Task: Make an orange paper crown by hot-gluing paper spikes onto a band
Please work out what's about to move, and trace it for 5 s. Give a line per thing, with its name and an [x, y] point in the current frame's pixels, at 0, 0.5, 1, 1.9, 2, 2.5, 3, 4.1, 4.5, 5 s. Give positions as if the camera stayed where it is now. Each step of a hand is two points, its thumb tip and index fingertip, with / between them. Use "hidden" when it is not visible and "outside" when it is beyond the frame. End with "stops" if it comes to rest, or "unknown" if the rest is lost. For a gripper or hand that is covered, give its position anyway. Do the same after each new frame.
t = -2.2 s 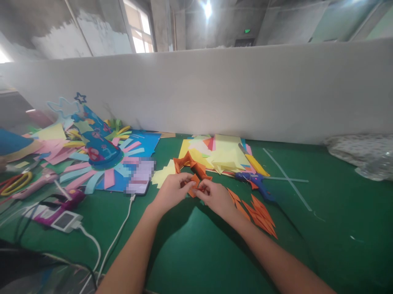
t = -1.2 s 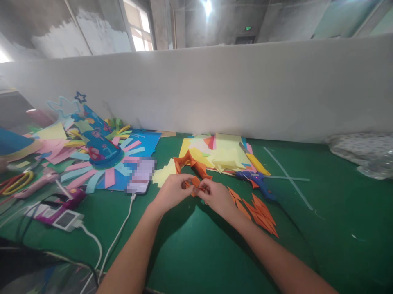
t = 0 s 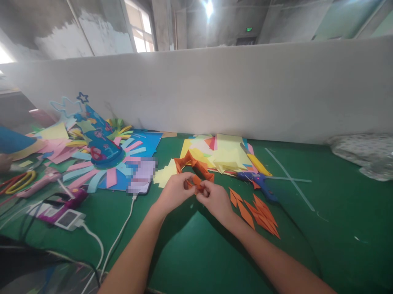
blue hot glue gun: [257, 180] [257, 180] [257, 180] [257, 180] [257, 180] [257, 180] [257, 180] [258, 178] [266, 167] [262, 182]
small orange paper diamond: [233, 199] [233, 199] [233, 199] hidden hidden hidden hidden hidden hidden [213, 187]
left hand: [193, 188]/[196, 187] [193, 190]/[199, 188] [193, 189]/[198, 186] [183, 186]/[192, 186] [182, 182]/[191, 178] [178, 176]/[187, 167] [174, 173]/[180, 162] [232, 218]/[242, 206] [228, 209]/[231, 212] [211, 182]/[211, 181]
right hand: [200, 193]/[199, 193] [199, 193]/[200, 193] [199, 192]/[200, 194] [219, 185]/[205, 183] [216, 187]/[206, 188] [207, 191]/[203, 191] [222, 182]/[216, 176] [265, 189]/[267, 187] [267, 180]/[265, 183] [254, 192]/[249, 195]

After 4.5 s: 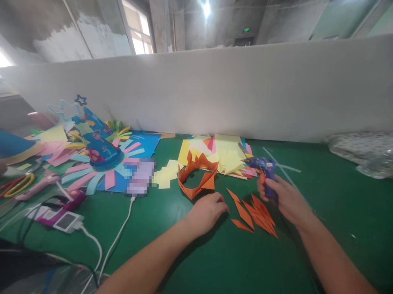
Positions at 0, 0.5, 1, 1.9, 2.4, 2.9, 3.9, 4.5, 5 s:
blue hot glue gun: [262, 167] [258, 181] [240, 189] [239, 189] [238, 189] [237, 189] [252, 177] [251, 178] [254, 181]
small orange paper diamond: hidden [211, 187] [204, 186] [204, 186] [203, 185] [200, 183] [182, 172] [182, 173] [183, 176]
left hand: [226, 209]/[229, 212] [208, 182]/[208, 181] [199, 179]/[201, 177] [199, 180]/[201, 178] [198, 178]/[200, 177] [197, 176]/[198, 175] [179, 169]/[180, 164] [178, 170]/[181, 165] [180, 174]/[183, 174]
right hand: [263, 179]/[262, 182] [251, 192]/[246, 194] [236, 199]/[233, 198] [236, 197]/[234, 202] [236, 197]/[238, 205] [236, 197]/[241, 207] [255, 183]/[258, 183] [255, 180]/[260, 179] [186, 198]/[189, 185]

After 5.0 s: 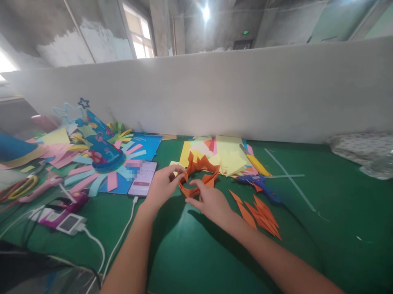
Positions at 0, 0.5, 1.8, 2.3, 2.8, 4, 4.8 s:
small orange paper diamond: [185, 177] [191, 188] [192, 189] [192, 190] [193, 190] [193, 190] hidden
left hand: [182, 175]/[185, 175] [187, 182]/[191, 184] [185, 185]/[191, 187] [185, 187]/[191, 188] [185, 189]/[191, 189] [187, 191]/[192, 190] [183, 185]/[189, 181]
right hand: [188, 199]/[191, 186] [195, 192]/[199, 195] [197, 191]/[201, 194] [198, 192]/[201, 195] [198, 192]/[202, 195] [198, 193]/[202, 195] [202, 194]/[200, 180]

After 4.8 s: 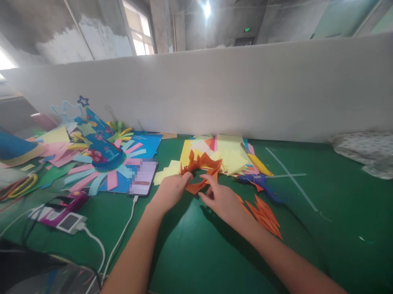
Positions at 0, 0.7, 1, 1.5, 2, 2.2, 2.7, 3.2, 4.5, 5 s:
blue hot glue gun: [257, 181] [259, 182] [261, 177] [267, 173] [265, 171] [264, 171] [262, 173] [260, 185] [248, 190] [248, 190]
long orange paper diamond: [248, 215] [248, 215] [248, 215] [250, 220] [247, 218] [240, 202] [216, 191] [216, 186] [214, 192] [213, 192]
long orange paper diamond: hidden [246, 227] [246, 227] [246, 227] [250, 224] [242, 209] [216, 266] stops
left hand: [184, 185]/[190, 180] [177, 185]/[190, 177] [199, 192]/[210, 188] [240, 223]/[253, 214] [241, 218]/[241, 220] [236, 207]/[234, 202] [226, 198]/[224, 187] [210, 182]/[214, 179] [210, 185]/[212, 184] [210, 185]/[211, 185]
right hand: [203, 194]/[201, 180] [259, 192]/[263, 187] [267, 188]/[267, 184] [267, 187]/[269, 181] [266, 186]/[271, 188] [263, 182]/[271, 191] [258, 181]/[267, 194] [252, 194]/[252, 196] [244, 199]/[252, 205] [243, 199]/[250, 204]

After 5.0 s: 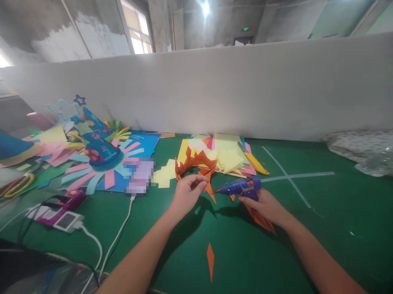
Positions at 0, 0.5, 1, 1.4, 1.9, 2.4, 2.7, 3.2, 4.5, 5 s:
blue hot glue gun: [243, 188] [243, 188] [243, 188] [243, 188] [242, 188] [241, 189] [247, 179] [258, 178] [260, 182] [260, 182]
long orange paper diamond: [209, 189] [208, 189] [207, 187] [206, 185] [206, 185] [205, 184] [203, 181] [179, 163] [189, 181] [190, 182]
left hand: [206, 183]/[207, 183] [205, 182]/[207, 181] [205, 181]/[205, 180] [203, 179]/[204, 179] [203, 179]/[203, 178] [201, 177]/[201, 177] [198, 175]/[198, 173] [179, 166]/[181, 163] [182, 176]/[191, 175] [185, 177]/[195, 177]
right hand: [239, 196]/[245, 201] [239, 197]/[245, 203] [239, 196]/[242, 200] [239, 197]/[240, 199] [239, 197]/[241, 200] [237, 197]/[239, 201] [248, 186]/[248, 176] [262, 180]/[259, 183] [187, 188]/[192, 185] [188, 187]/[194, 185]

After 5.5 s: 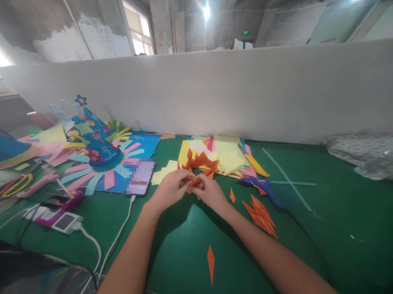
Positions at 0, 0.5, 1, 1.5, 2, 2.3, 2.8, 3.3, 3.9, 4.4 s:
long orange paper diamond: [192, 183] [193, 181] [192, 180] [193, 180] [194, 177] [192, 178] [186, 173] hidden hidden hidden
small orange paper diamond: [232, 196] [232, 196] [232, 196] [232, 196] [232, 196] [232, 196] [232, 196] [232, 196] [228, 197] [222, 200]
left hand: [189, 181]/[196, 182] [189, 183]/[197, 180] [189, 183]/[196, 178] [189, 184]/[197, 178] [189, 183]/[193, 160] [188, 185]/[194, 164] [182, 178]/[188, 165] [178, 179]/[182, 159] [215, 200]/[220, 191] [224, 199]/[219, 198]
right hand: [189, 187]/[195, 187] [192, 188]/[196, 187] [194, 186]/[195, 189] [194, 187]/[198, 190] [195, 186]/[199, 191] [194, 188]/[197, 192] [196, 187]/[193, 175] [244, 184]/[239, 183] [229, 196]/[229, 199] [248, 185]/[247, 184]

